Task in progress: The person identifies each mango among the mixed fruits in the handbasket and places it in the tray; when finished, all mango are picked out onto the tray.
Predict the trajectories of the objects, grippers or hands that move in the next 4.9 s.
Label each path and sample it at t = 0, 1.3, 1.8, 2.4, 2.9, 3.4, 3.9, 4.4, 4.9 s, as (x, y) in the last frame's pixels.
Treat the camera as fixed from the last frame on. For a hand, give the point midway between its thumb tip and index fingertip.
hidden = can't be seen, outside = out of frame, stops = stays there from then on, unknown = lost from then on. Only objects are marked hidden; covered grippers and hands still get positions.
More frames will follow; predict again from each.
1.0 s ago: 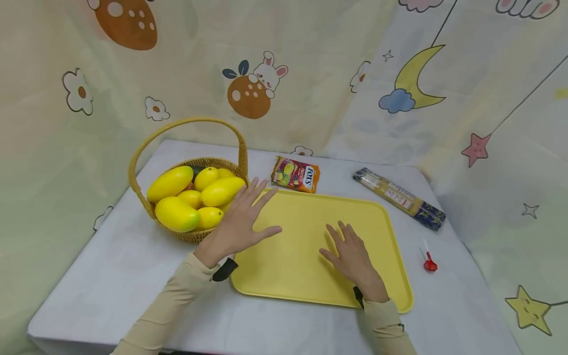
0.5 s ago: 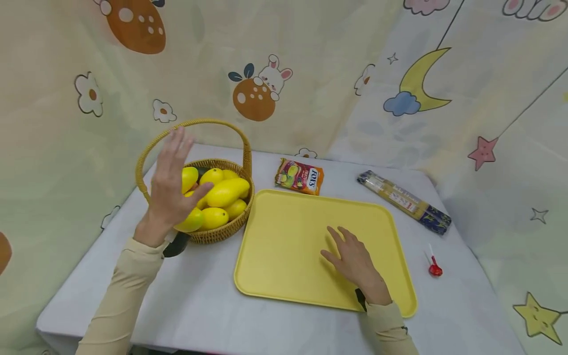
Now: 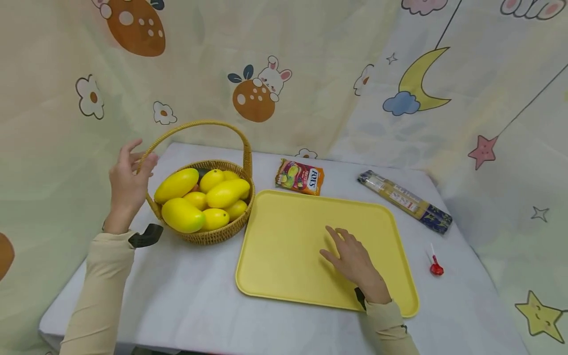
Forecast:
yellow mango: (227, 192) (227, 192) (223, 195) (249, 180) (273, 189) (273, 198) stops
left hand: (149, 145) (158, 161) (158, 161) (160, 161) (158, 163) (155, 162) stops
right hand: (326, 241) (230, 193) (217, 198) (245, 183) (268, 191) (269, 199) (266, 193) (203, 197) (171, 218)

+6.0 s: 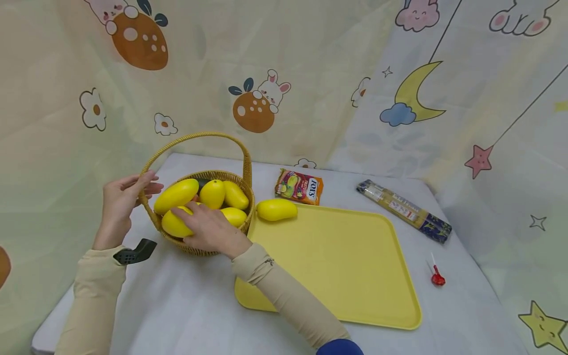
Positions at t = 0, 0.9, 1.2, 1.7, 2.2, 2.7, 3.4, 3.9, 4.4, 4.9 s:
yellow mango with green tip: (181, 223) (221, 214) (243, 213) (263, 215) (273, 223) stops
right hand: (177, 226) (220, 218) (243, 215) (267, 216) (275, 223) (271, 228) (271, 225) (260, 219) (225, 222) (207, 232)

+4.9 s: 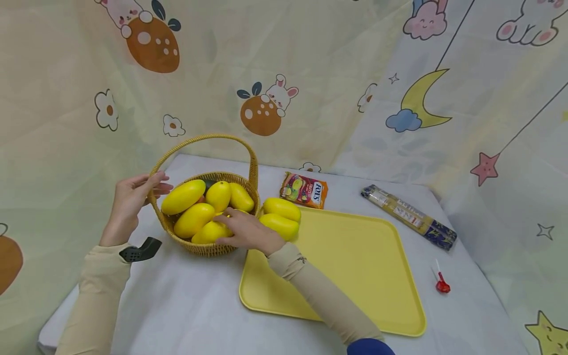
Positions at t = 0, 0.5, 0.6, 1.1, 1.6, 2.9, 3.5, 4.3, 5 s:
yellow mango: (212, 233) (211, 233) (212, 233) (211, 233) (213, 231) (265, 230) (271, 237) (269, 246) (267, 262)
right hand: (214, 232) (208, 232) (207, 232) (205, 232) (209, 228) (267, 229) (272, 235) (271, 248) (265, 243)

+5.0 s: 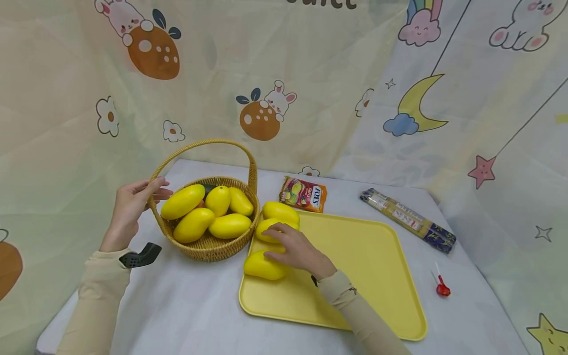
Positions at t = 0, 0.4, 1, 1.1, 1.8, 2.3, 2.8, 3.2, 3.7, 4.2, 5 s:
yellow mango: (230, 227) (230, 227) (230, 227) (230, 227) (226, 228) (223, 233) (221, 234) (220, 231) (238, 209) (290, 205) (317, 217)
right hand: (265, 247) (259, 240) (239, 223) (236, 222) (228, 228) (223, 232) (223, 233) (221, 230) (240, 210) (293, 207) (319, 218)

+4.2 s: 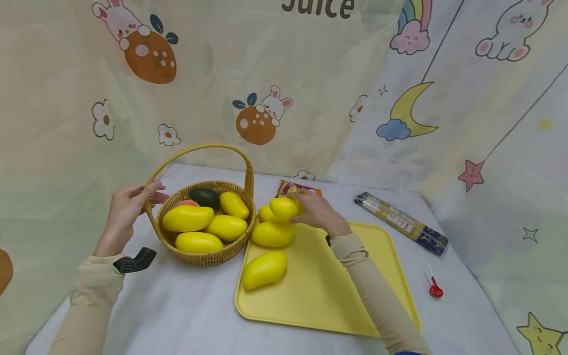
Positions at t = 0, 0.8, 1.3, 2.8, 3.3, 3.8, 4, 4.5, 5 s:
yellow mango: (287, 207) (313, 220) (312, 222) (317, 224) stops
right hand: (289, 210) (315, 221) (312, 224) (245, 208) (227, 213) (222, 223) (220, 225) (218, 227) (218, 234)

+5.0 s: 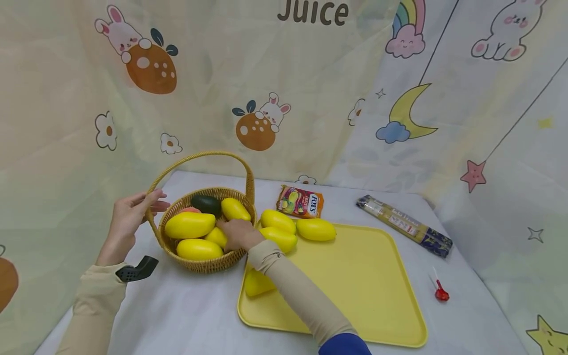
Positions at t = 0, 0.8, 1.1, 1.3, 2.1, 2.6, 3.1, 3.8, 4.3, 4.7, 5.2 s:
yellow mango: (220, 237) (224, 225) (231, 222) (242, 223) (285, 228) (304, 238) (310, 243) (312, 246) (313, 245) (318, 246) (318, 246)
right hand: (220, 240) (225, 226) (231, 223) (243, 224) (287, 230) (304, 240) (311, 245) (312, 247) (310, 245) (300, 238) (261, 232)

